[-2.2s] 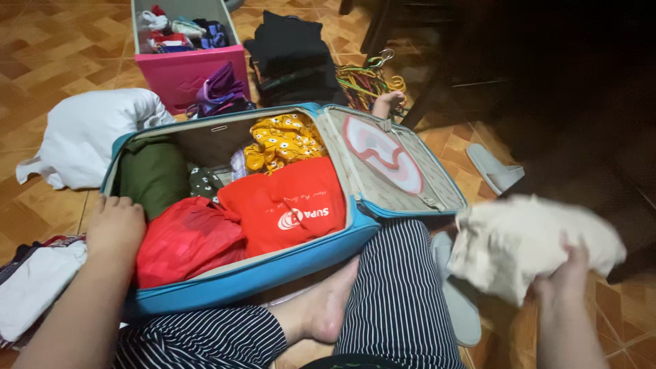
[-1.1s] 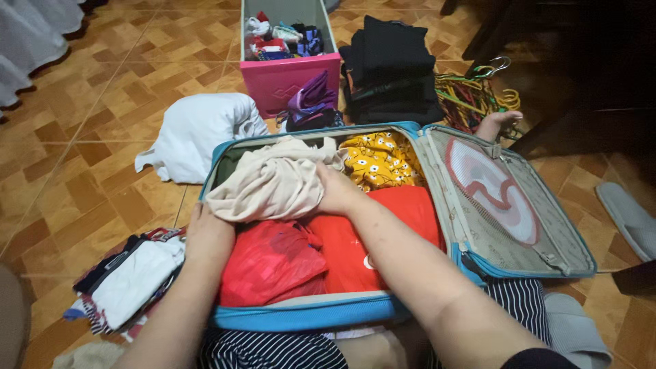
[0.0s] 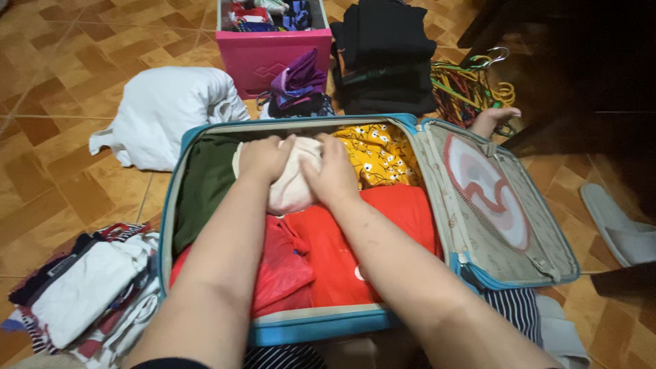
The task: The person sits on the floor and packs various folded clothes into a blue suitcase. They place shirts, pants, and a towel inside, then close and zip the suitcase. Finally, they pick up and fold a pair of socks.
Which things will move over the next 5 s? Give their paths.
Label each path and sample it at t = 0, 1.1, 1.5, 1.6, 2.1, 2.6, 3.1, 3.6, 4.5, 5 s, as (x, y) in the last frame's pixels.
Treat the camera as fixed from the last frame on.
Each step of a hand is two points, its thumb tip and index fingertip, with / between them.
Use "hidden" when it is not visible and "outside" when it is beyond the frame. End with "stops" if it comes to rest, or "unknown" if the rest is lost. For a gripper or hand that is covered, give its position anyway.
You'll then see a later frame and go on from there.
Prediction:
cream cloth bundle: (289, 174) (303, 161) (282, 167) (283, 165) (291, 164) (296, 166) (303, 163) (295, 160) (292, 167) (299, 167)
left hand: (292, 138)/(281, 145) (261, 184)/(221, 140) (257, 192)/(221, 140) (253, 179)/(229, 145) (278, 183)/(257, 158) (275, 185)/(253, 158) (284, 180)/(263, 150) (300, 189)/(261, 144) (293, 197)/(255, 145) (281, 195)/(259, 147)
right hand: (305, 163)/(322, 139) (262, 176)/(265, 159) (291, 173)/(305, 143) (291, 179)/(313, 143) (301, 184)/(318, 151) (348, 184)/(350, 177) (344, 162)/(348, 143) (307, 174)/(323, 139) (308, 188)/(316, 147) (338, 150)/(351, 134)

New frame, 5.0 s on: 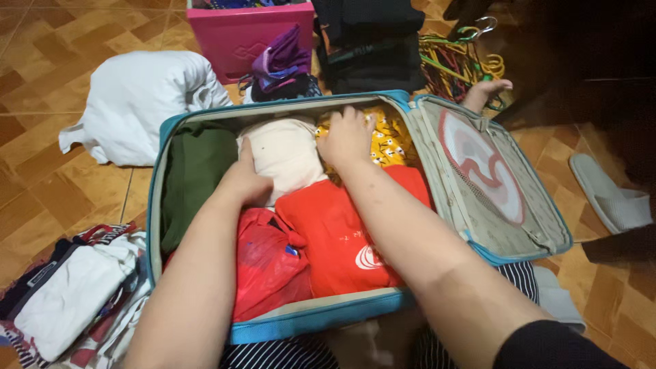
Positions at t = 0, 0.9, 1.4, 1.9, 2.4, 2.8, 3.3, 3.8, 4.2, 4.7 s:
cream cloth bundle: (283, 156) (283, 161) (296, 170) (302, 229) stops
stack of white, black and striped underwear: (64, 295) (64, 295) (64, 295) (64, 295) (64, 295) (64, 295) (66, 307) (42, 298) outside (227, 188)
left hand: (266, 186)/(239, 136) (268, 184)/(239, 141) (264, 187)/(244, 147) (251, 265)/(222, 232) (269, 323)/(236, 242) (230, 321)/(203, 286) (108, 333)/(62, 300) (54, 323)/(44, 301) outside (232, 213)/(230, 184)
right hand: (324, 135)/(336, 118) (347, 107)/(349, 106) (651, 257)/outside (361, 274)/(359, 222) (367, 316)/(347, 224) (365, 317)/(346, 222) (367, 318)/(346, 222) (360, 314)/(341, 219) (364, 314)/(345, 218) (364, 310)/(345, 214)

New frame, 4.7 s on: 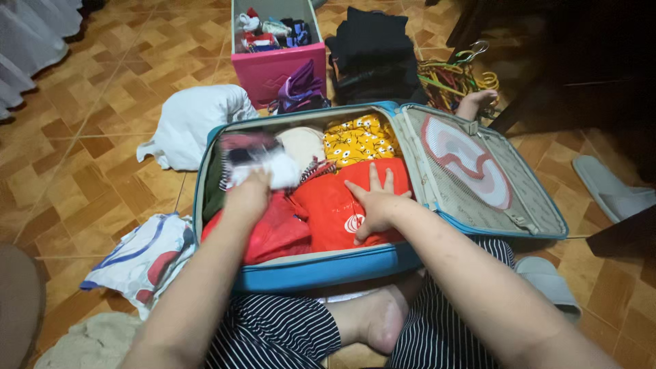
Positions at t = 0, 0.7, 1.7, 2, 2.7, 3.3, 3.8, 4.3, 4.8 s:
stack of white, black and striped underwear: (261, 164) (276, 154) (273, 156) (274, 156) (270, 155) (273, 158) (277, 167) stops
white tank top with blue trim: (141, 256) (141, 256) (141, 256) (141, 256) (141, 256) (141, 256) (141, 256) (145, 258) (120, 226)
left hand: (264, 183)/(263, 162) (273, 181)/(269, 156) (265, 184)/(250, 172) (277, 204)/(258, 185) (280, 201)/(270, 182) (277, 192)/(273, 184) (193, 200)/(175, 183) (177, 266)/(167, 246) (116, 234)/(104, 239)
right hand: (361, 248)/(347, 179) (294, 144)/(280, 164) (272, 181)/(266, 179) (277, 178)/(271, 173) (257, 163)/(246, 142) (258, 168)/(255, 145) (292, 201)/(291, 185) stops

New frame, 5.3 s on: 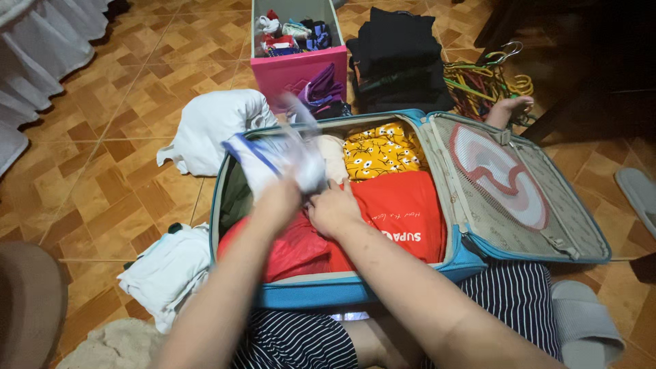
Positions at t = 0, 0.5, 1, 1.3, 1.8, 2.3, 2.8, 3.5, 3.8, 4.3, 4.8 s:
white tank top with blue trim: (277, 159) (291, 167) (289, 160) (284, 140) (287, 168) (281, 162) (274, 165) (287, 150) (272, 158) (288, 161) (280, 164)
left hand: (294, 187)/(295, 174) (294, 189)/(293, 186) (279, 192)/(271, 159) (282, 192)/(277, 160) (278, 183)/(267, 180) (289, 186)/(267, 181) (286, 187)/(268, 168) (289, 187)/(256, 166) (292, 190)/(251, 164) (288, 175)/(262, 148) (286, 196)/(275, 172)
right hand: (310, 208)/(317, 205) (321, 169)/(325, 176) (301, 173)/(287, 152) (269, 160)/(257, 144) (269, 148)/(270, 147) (277, 157)/(283, 150) (264, 150)/(256, 130) (254, 163)/(249, 144) (280, 162)/(285, 142) (296, 195)/(296, 163) (293, 195)/(293, 163)

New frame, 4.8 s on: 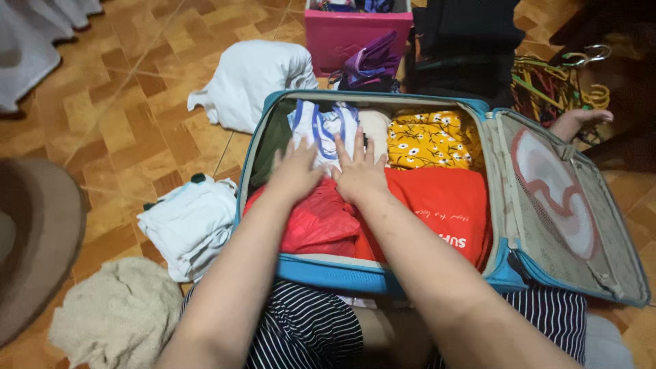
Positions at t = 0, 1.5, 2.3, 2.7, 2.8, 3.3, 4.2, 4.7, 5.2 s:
white garment with light blue band: (188, 220) (332, 127) (413, 133) (440, 94) (414, 115) (402, 132) (406, 136) stops
left hand: (325, 168)/(316, 141) (326, 156)/(330, 140) (328, 160)/(320, 128) (325, 161)/(317, 129) (324, 159)/(317, 129) (324, 159)/(317, 129) (322, 160)/(312, 125) (157, 235)/(143, 232) (186, 231)/(169, 250)
right hand: (332, 169)/(337, 134) (340, 170)/(341, 149) (434, 140)/(445, 137) (476, 90)/(468, 73) (438, 106)/(437, 105) (416, 136)/(424, 116) (369, 171)/(384, 144) (363, 173)/(378, 145) (364, 174)/(380, 146)

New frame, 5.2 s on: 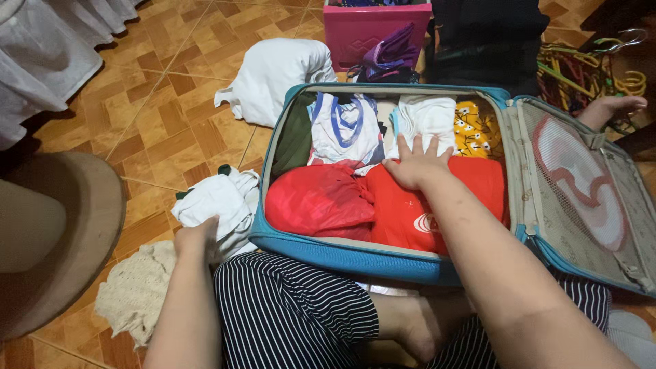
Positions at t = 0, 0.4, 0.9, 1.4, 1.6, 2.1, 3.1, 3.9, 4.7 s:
plain white folded garment: (213, 205) (214, 206) (214, 207) (213, 204) (215, 205) (302, 87) (455, 118) (433, 128) (457, 127)
left hand: (218, 215)/(203, 233) (225, 225)/(215, 236) (219, 212)/(207, 225) (214, 213)/(201, 221) (217, 206)/(206, 219) (298, 89)/(296, 79) (392, 128)/(405, 132) (402, 147)/(404, 141) (407, 167)/(400, 156)
right hand: (384, 162)/(401, 135) (384, 162)/(400, 134) (384, 163)/(401, 136) (387, 164)/(403, 136) (387, 163)/(403, 134) (403, 138)/(404, 136) (479, 117)/(495, 82) (443, 157)/(446, 129) (421, 174)/(437, 144)

